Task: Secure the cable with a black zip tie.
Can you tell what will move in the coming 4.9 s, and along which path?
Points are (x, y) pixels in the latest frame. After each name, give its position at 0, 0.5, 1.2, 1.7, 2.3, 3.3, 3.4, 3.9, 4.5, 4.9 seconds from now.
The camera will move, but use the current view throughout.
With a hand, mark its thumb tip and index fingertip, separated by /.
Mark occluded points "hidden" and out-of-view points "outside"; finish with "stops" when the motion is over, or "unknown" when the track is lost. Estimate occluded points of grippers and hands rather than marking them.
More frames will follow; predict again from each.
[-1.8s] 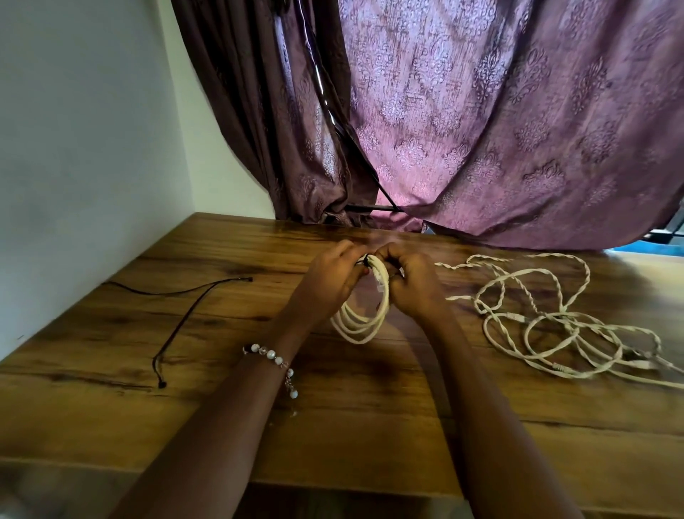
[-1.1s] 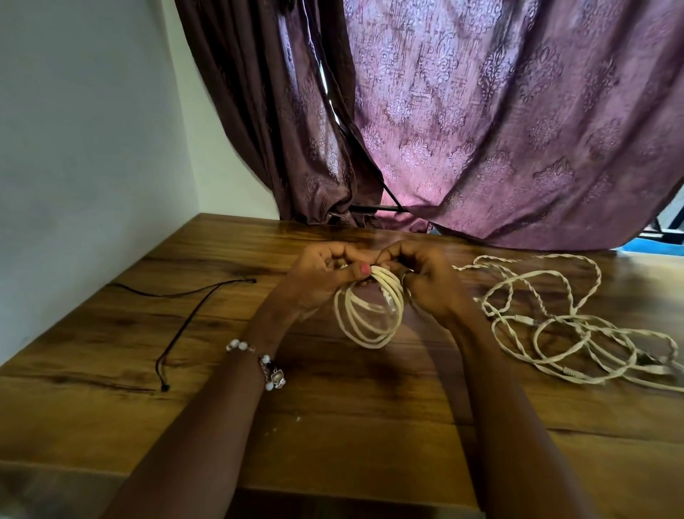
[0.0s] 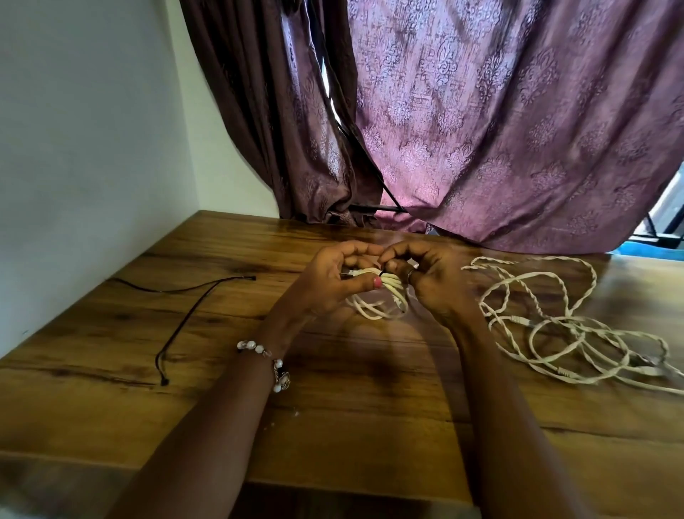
left hand: (379, 284)/(382, 251) (373, 288)/(372, 269) (372, 292)/(366, 263) (370, 297)/(368, 264) (369, 290)/(368, 265) (370, 293)/(368, 278) (372, 293)/(370, 280) (376, 298)/(375, 284) (372, 294)/(369, 273) (376, 293)/(370, 261)
right hand: (390, 264)/(381, 257) (392, 268)/(380, 264) (387, 276)/(376, 271) (394, 281)/(391, 249) (383, 272)/(380, 251) (402, 276)/(372, 258) (402, 277)/(372, 259) (406, 280)/(379, 253) (381, 282)/(379, 259) (389, 276)/(385, 262)

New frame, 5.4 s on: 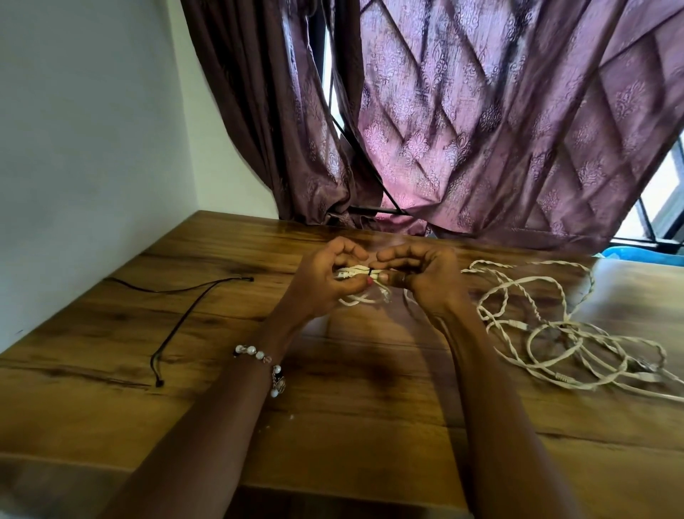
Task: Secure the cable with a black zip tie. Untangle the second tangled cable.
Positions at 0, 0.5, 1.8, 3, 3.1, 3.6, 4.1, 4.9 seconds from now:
coiled white cable: (361, 284) (371, 285) outside outside stops
black zip tie: (371, 272) (359, 254) outside outside outside outside outside hidden
twisted cream cable: (560, 329) (560, 329) (560, 329) (560, 329) (560, 329) (572, 326) (518, 308) (448, 285)
left hand: (372, 281)/(366, 260) (354, 254)/(351, 237) (675, 357)/outside (653, 348)/(665, 346) (608, 324)/(618, 323) (423, 281)/(435, 284) (399, 280)/(396, 278) (301, 210)/(299, 214)
right hand: (379, 279)/(380, 259) (381, 274)/(383, 259) outside outside outside (474, 312)/(488, 275) (435, 261)/(433, 256) (428, 291)/(470, 222)

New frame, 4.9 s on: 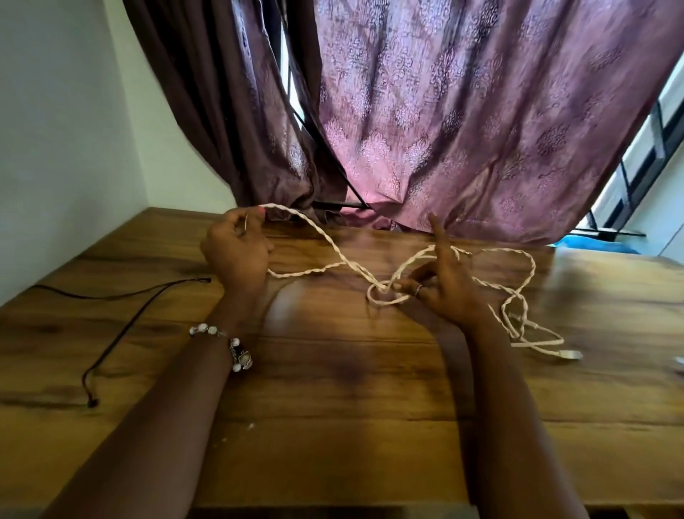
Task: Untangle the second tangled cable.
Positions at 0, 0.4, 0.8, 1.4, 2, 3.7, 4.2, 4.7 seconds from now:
twisted cream cable: (411, 278) (417, 281) (401, 288) (407, 270) (399, 264) (381, 253) (381, 263) (411, 274)
left hand: (258, 204)/(258, 209) (353, 275)/(359, 238) (366, 316)/(366, 300) (319, 232)/(322, 230) (316, 232)/(324, 231) (265, 222)/(272, 223) (281, 223)/(285, 224) (275, 221)/(285, 221)
right hand: (393, 284)/(432, 214) (414, 271)/(400, 257) (388, 294)/(391, 260) (436, 275)/(436, 258) (431, 258)/(437, 251) (444, 234)/(439, 237) unknown

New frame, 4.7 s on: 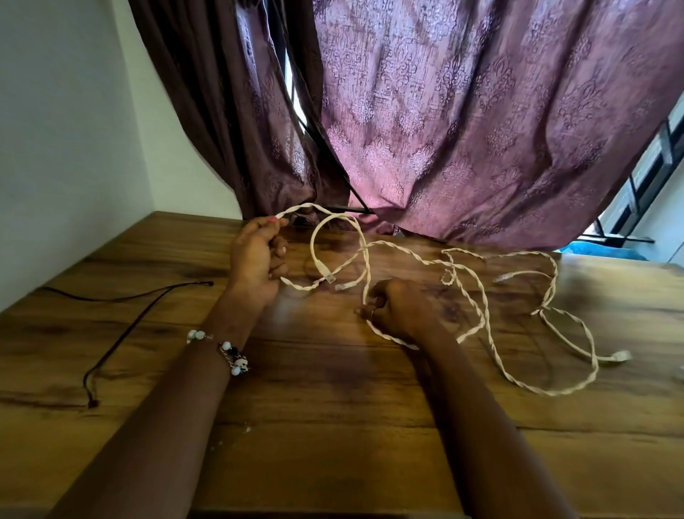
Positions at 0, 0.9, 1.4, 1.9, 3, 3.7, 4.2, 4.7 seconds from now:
twisted cream cable: (411, 278) (410, 250) (410, 275) (411, 271) (376, 268) (386, 282) (359, 288) (377, 286)
left hand: (276, 225)/(284, 224) (226, 233)/(234, 238) (324, 258)/(322, 233) (377, 285)/(372, 235) (272, 223)/(280, 234) (369, 250)/(368, 243) (282, 222)/(281, 222) (281, 239)/(285, 236)

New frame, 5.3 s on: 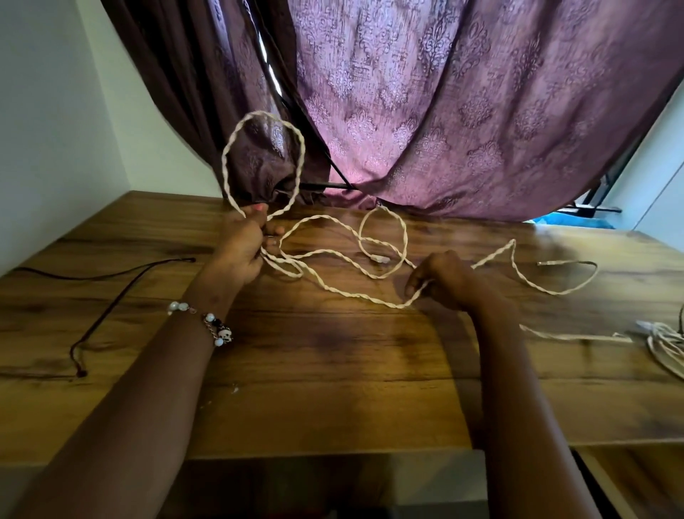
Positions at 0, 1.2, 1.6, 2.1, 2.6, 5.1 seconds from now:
twisted cream cable: (363, 262) (376, 256) (325, 259) (366, 251) (377, 252) (372, 251)
left hand: (264, 210)/(270, 209) (257, 189)/(292, 219) (238, 191)/(278, 213) (287, 212)/(294, 235) (260, 202)/(288, 223) (268, 208)/(290, 210)
right hand: (427, 294)/(412, 294) (429, 237)/(422, 238) (314, 228)/(310, 229) (299, 242)/(295, 255) (323, 235)/(323, 242) (395, 199)/(397, 175)

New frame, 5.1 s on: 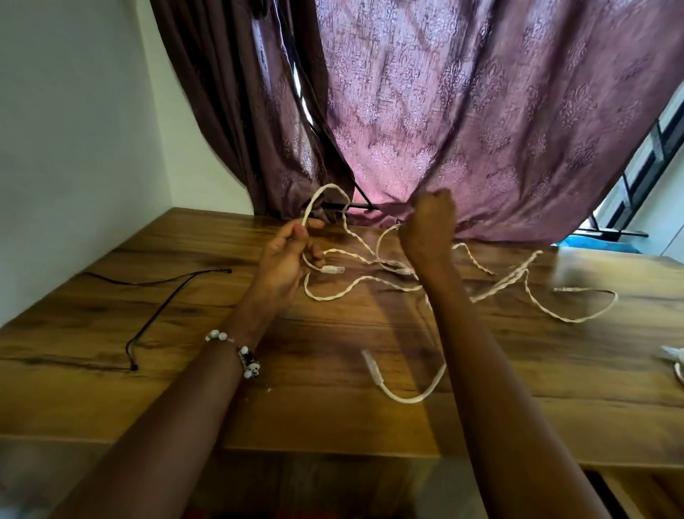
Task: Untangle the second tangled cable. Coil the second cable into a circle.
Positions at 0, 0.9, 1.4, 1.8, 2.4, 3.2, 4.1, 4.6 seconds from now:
twisted cream cable: (395, 268) (401, 278) (420, 282) (407, 281) (412, 282) (416, 291) (425, 289) (420, 293)
left hand: (302, 225)/(322, 227) (267, 181)/(273, 167) (319, 234)/(329, 239) (308, 218)/(310, 244) (262, 197)/(276, 203) (264, 195)/(286, 203) (231, 200)/(221, 211) (292, 212)/(297, 212)
right hand: (418, 219)/(420, 197) (323, 262)/(313, 245) (323, 251)/(322, 235) (379, 239)/(378, 229) (370, 245)/(364, 241) (330, 259)/(329, 248) (373, 239)/(365, 222) (327, 272)/(315, 263)

